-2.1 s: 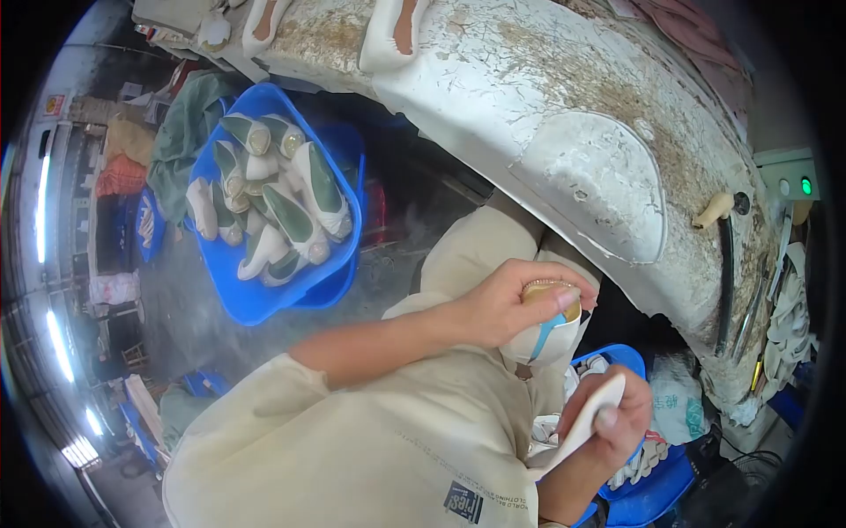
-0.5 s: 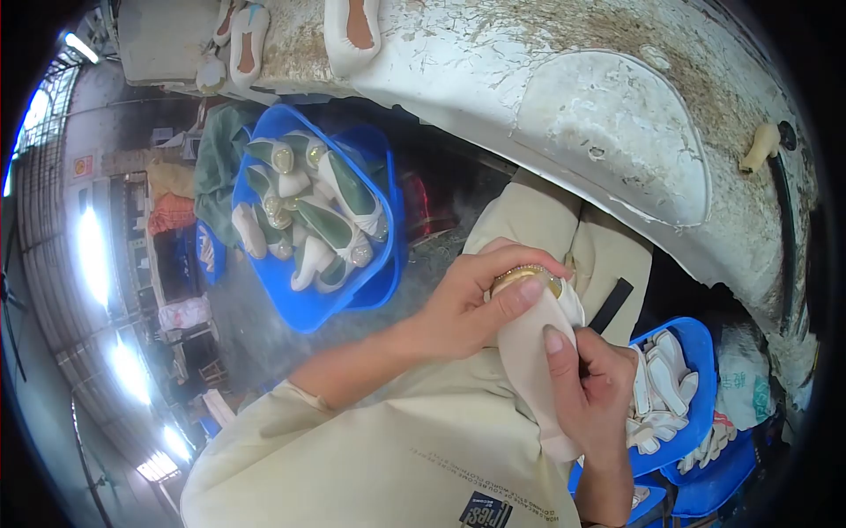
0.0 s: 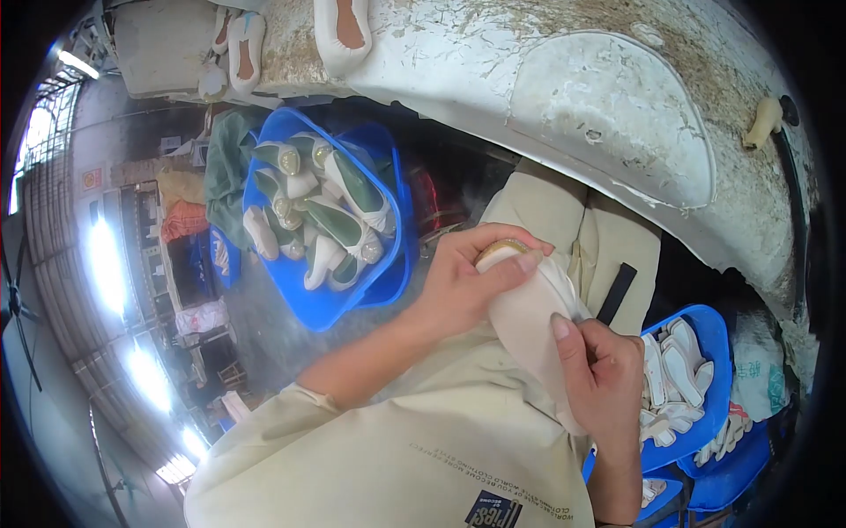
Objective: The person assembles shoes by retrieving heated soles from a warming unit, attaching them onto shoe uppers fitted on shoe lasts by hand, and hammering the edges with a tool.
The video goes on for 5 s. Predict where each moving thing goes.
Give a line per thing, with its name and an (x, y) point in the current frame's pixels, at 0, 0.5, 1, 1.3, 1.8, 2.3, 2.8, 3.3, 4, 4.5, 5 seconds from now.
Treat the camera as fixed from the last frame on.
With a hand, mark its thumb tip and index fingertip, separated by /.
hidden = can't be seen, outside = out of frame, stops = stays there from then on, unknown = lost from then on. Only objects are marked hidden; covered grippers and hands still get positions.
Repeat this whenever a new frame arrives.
cream gold-toed shoe on green last: (538, 280) (531, 288) (607, 279) (621, 239) (631, 209) (617, 257) (620, 267) (659, 225) (562, 299) (584, 254) (595, 236)
beige heeled sole: (535, 333) (524, 336) (619, 339) (647, 264) (643, 221) (629, 272) (622, 287) (686, 263) (577, 338) (608, 266) (618, 242)
hammer with tape-wrapped head: (776, 132) (776, 132) (776, 132) (776, 132) (776, 132) (776, 132) (776, 132) (776, 132) (776, 132) (771, 274) (616, 333)
left hand: (530, 263)/(542, 252) (532, 288)/(534, 256) (555, 362)/(600, 253) (600, 329)/(605, 209) (618, 245)/(623, 201) (590, 341)/(606, 211) (633, 273)/(651, 226) (655, 284)/(644, 191) (588, 223)/(608, 227) (579, 310)/(562, 188) (581, 299)/(567, 189)
right hand: (559, 324)/(582, 361) (549, 326)/(576, 349) (610, 360)/(695, 327) (632, 284)/(701, 229) (626, 269)/(686, 210) (612, 342)/(651, 267) (635, 296)/(654, 279) (754, 237)/(699, 198) (714, 234)/(711, 189) (746, 256)/(753, 251) (591, 301)/(610, 313)

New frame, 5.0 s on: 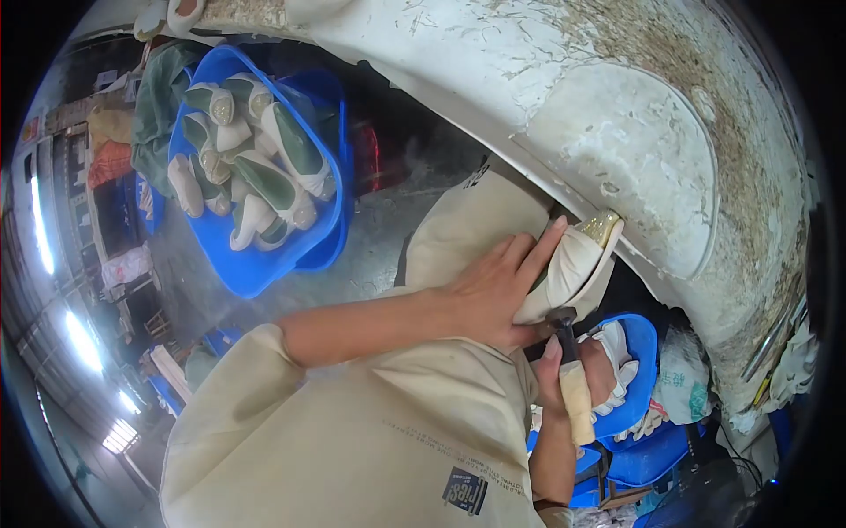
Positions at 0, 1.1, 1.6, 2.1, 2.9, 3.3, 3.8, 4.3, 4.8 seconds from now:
cream gold-toed shoe on green last: (568, 271) (596, 262) (603, 269) (678, 468) (652, 399) (610, 368) (592, 254) (597, 234) (597, 257)
beige heeled sole: (591, 284) (614, 281) (627, 279) (701, 493) (687, 427) (647, 398) (638, 274) (649, 257) (656, 262)
hammer with tape-wrapped head: (571, 370) (641, 350) (706, 276) (659, 515) (633, 523) (671, 443) (602, 410) (655, 362) (776, 291)
left hand: (540, 325)/(553, 217) (578, 303)/(613, 212) (594, 311)/(615, 216) (648, 474)/outside (607, 457)/(661, 480) (569, 418)/(608, 419) (566, 335)/(577, 305) (565, 332)/(580, 290) (572, 345)/(575, 280)
right hand: (553, 338)/(567, 347) (617, 319)/(642, 323) (690, 251)/(684, 280) outside/(639, 510) (595, 522)/outside (647, 437)/(644, 454) (575, 396)/(578, 409) (631, 312)/(626, 324) (761, 314)/(781, 304)

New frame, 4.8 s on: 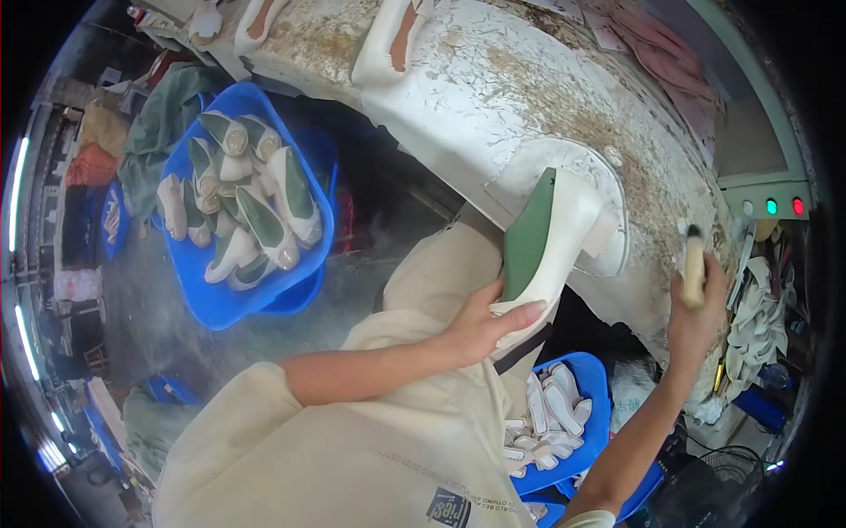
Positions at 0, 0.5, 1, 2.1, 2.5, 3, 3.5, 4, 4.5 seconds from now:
cream gold-toed shoe on green last: (545, 257) (549, 281) (542, 284) (121, 227) hidden hidden hidden hidden hidden
beige heeled sole: (586, 253) (557, 264) (559, 263) hidden hidden hidden hidden hidden hidden
hammer with tape-wrapped head: (693, 267) (681, 243) stops
pair of white soles: hidden hidden hidden hidden hidden (493, 422) (486, 418) (489, 394) (615, 430)
left hand: (537, 314)/(531, 283) (527, 320)/(556, 252) (531, 302)/(554, 256) (182, 184)/(175, 194) (202, 161)/(203, 158) (557, 316)/(564, 294) outside (579, 362)/(579, 357) (611, 412)/(638, 367)
right hand: (677, 272)/(692, 262) (573, 296)/(576, 279) (566, 286)/(576, 277) (569, 344)/(576, 338) (574, 429)/(572, 432) (505, 425)/(514, 428) (495, 424)/(499, 429) (474, 404)/(486, 406) (619, 429)/(624, 415)

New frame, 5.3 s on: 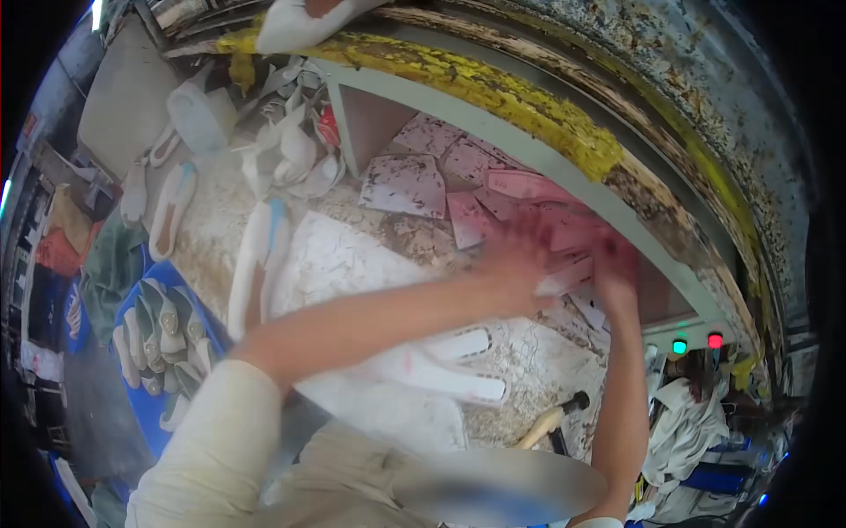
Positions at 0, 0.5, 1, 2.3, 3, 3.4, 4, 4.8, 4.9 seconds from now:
cream gold-toed shoe on green last: (311, 20) (311, 20) (311, 20) outside (385, 471) (385, 488) (368, 519) (376, 519) (376, 518)
beige heeled sole: hidden hidden (601, 459) (581, 484) outside outside outside outside outside
left hand: (550, 299)/(547, 230) (568, 269)/(579, 211) (588, 253)/(588, 211) outside (374, 519)/(382, 457) (360, 516)/(375, 466) outside/(387, 516) (357, 526)/(387, 511) (355, 525)/(384, 511)
right hand: (593, 231)/(595, 244) (615, 196)/(619, 193) (585, 476)/(588, 459) (540, 520)/(546, 499) outside outside outside outside outside

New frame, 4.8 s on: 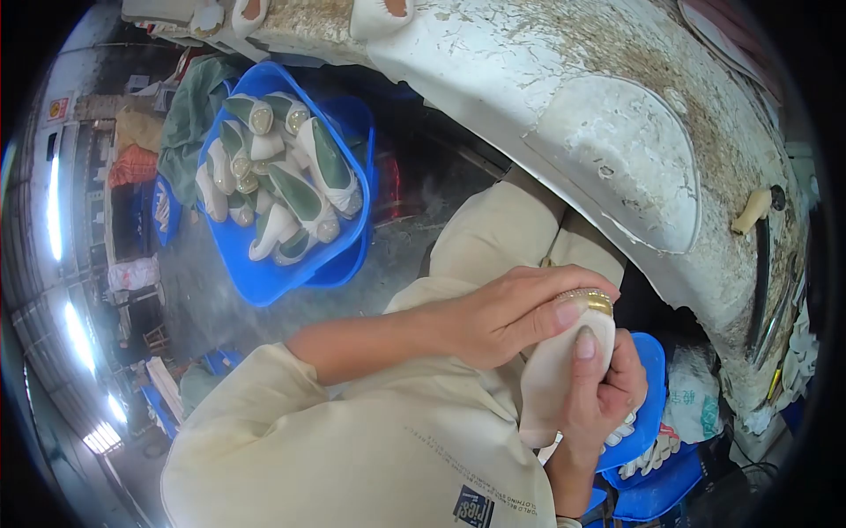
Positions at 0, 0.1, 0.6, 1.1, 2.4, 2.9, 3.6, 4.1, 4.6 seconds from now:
cream gold-toed shoe on green last: (571, 321) (568, 319) (540, 316) (515, 292) (503, 313) (577, 287) (584, 281) (572, 278) (609, 315)
beige heeled sole: (562, 370) (557, 369) (546, 365) (539, 340) (489, 353) (613, 291) (617, 261) (580, 295) (627, 366)
left hand: (577, 311)/(608, 292) (570, 311)/(604, 292) (563, 317)/(587, 295) (542, 280)/(558, 275) (513, 323)/(524, 285) (560, 353)/(574, 252) (611, 262)/(605, 201) (600, 304)/(619, 240) (566, 389)/(612, 269)
right hand: (584, 338)/(586, 344) (580, 344)/(593, 340) (556, 341)/(578, 320) (556, 330)/(588, 316) (518, 395)/(549, 378) (602, 304)/(674, 262) (602, 289)/(657, 252) (583, 334)/(629, 280) (702, 359)/(643, 286)

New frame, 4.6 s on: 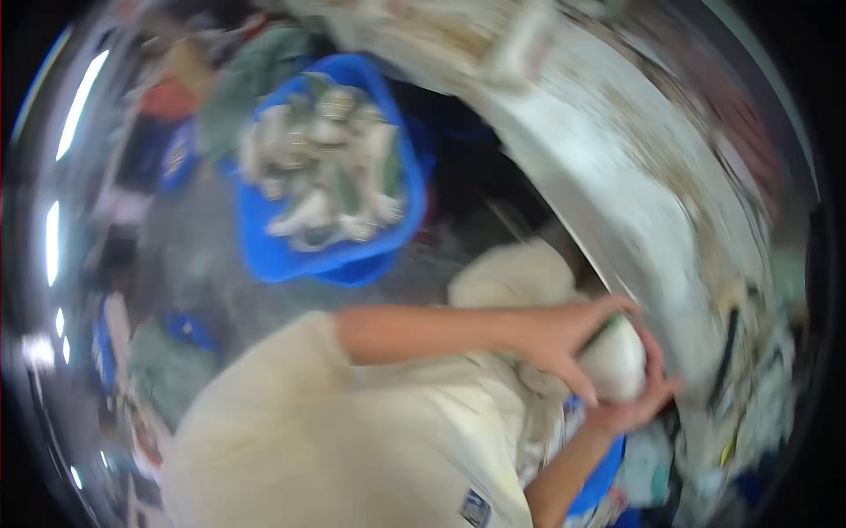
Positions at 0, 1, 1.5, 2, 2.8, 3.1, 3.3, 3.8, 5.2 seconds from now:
hammer with tape-wrapped head: (734, 304) (737, 304) (645, 347) (675, 313) (582, 397) (578, 395) (584, 421) (674, 351) (691, 455)
cream gold-toed shoe on green last: (611, 356) (585, 318) (600, 301) (607, 305) (595, 310) (596, 312) (611, 312) (627, 299) (692, 313)
beige heeled sole: (632, 383) (596, 333) (611, 310) (621, 309) (605, 326) (605, 328) (616, 333) (640, 312) (714, 327)
left hand: (590, 393)/(632, 311) (584, 343)/(608, 277) (598, 329)/(621, 270) (607, 336)/(618, 271) (623, 310)/(614, 276) (622, 319)/(611, 279) (633, 325)/(626, 273) (626, 325)/(630, 272) (662, 382)/(721, 356)
right hand: (683, 386)/(647, 330) (738, 318)/(747, 302) (626, 326)/(632, 338) (651, 283)/(657, 305) (571, 364)/(571, 387) (566, 364)/(570, 388) (576, 390)/(586, 409) (657, 319)/(658, 335) (681, 427)/(686, 446)

